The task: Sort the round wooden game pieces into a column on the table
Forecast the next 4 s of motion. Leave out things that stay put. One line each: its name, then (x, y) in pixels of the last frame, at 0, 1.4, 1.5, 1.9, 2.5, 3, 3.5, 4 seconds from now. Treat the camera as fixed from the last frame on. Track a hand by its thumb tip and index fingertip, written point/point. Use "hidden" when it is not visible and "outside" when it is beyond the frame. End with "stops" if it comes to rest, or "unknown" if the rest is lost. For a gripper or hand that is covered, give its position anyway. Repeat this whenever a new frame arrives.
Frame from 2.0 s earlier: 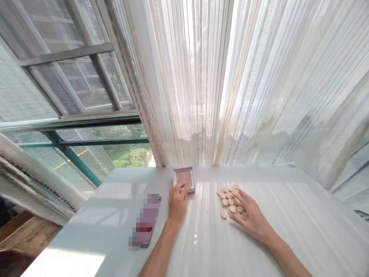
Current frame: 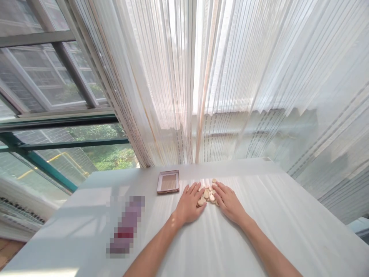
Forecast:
pile of round wooden game pieces: (207, 195) (204, 195) (202, 195) (201, 197) (197, 189) (195, 186) (199, 185) (198, 183)
left hand: (205, 203)/(207, 189) (206, 230)/(210, 211) (205, 228)/(209, 208) (205, 206)/(201, 186) (195, 191)/(195, 179) (197, 197)/(197, 183) (200, 194)/(200, 181) (199, 190)/(199, 179)
right hand: (215, 194)/(211, 187) (211, 201)/(208, 186) (209, 200)/(205, 186) (206, 188)/(200, 180) (200, 185)/(196, 177) (200, 188)/(195, 178) (204, 189)/(202, 176) (204, 188)/(203, 178)

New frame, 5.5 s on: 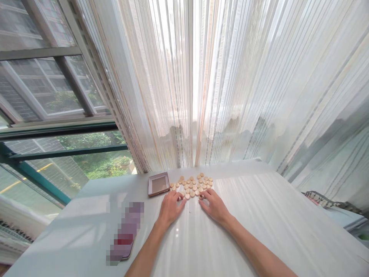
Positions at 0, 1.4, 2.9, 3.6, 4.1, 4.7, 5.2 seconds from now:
round wooden piece with dark character: (201, 197) (193, 204) (194, 209) (195, 213) (195, 211) (193, 208) (193, 212)
left hand: (185, 198)/(184, 201) (192, 206)/(192, 205) (195, 213)/(195, 208) (196, 216)/(197, 212) (195, 214)/(195, 208) (195, 211)/(193, 207) (193, 208)/(194, 211)
right hand: (201, 200)/(200, 198) (192, 208)/(192, 203) (195, 209)/(194, 209) (194, 209)/(199, 213) (196, 206)/(197, 210) (194, 210)/(193, 209) (192, 215)/(192, 212)

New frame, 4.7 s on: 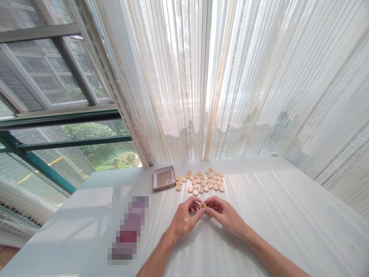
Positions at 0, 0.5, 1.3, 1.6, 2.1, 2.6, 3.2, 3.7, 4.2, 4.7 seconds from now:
right hand: (205, 208)/(203, 207) (203, 213)/(202, 210) (206, 206)/(205, 206) (205, 206)/(206, 209) (207, 205)/(206, 208) (205, 210)/(202, 209) (205, 209)/(203, 208) (207, 207)/(204, 205) (205, 209)/(208, 211) (207, 205)/(209, 211)

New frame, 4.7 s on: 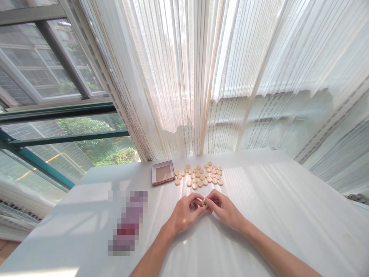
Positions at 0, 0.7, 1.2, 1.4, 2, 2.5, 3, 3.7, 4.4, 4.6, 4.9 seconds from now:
round wooden piece with dark character: (205, 202) (204, 201) (205, 204) (205, 203) (217, 198) (227, 196) stops
round wooden piece with red character: (220, 182) (220, 182) (220, 182) (220, 182) (220, 182) (220, 182) (220, 182) (221, 183) (223, 183) (211, 197) (206, 204)
left hand: (205, 208)/(204, 201) (205, 206)/(204, 200) (205, 209)/(205, 201) (205, 208)/(205, 201) (201, 207)/(204, 204) (193, 199)/(196, 201) (193, 200)/(196, 201) (193, 200)/(196, 201) (193, 200)/(196, 200) (198, 201)/(200, 200) (202, 205)/(203, 202)
right hand: (206, 199)/(208, 205) (205, 201)/(205, 203) (205, 200)/(208, 205) (206, 199)/(208, 204) (216, 198)/(216, 200) (226, 192)/(227, 196) (227, 190)/(228, 194) (227, 185)/(221, 185) (225, 186)/(222, 184) (215, 200)/(209, 196) (208, 207)/(204, 204)

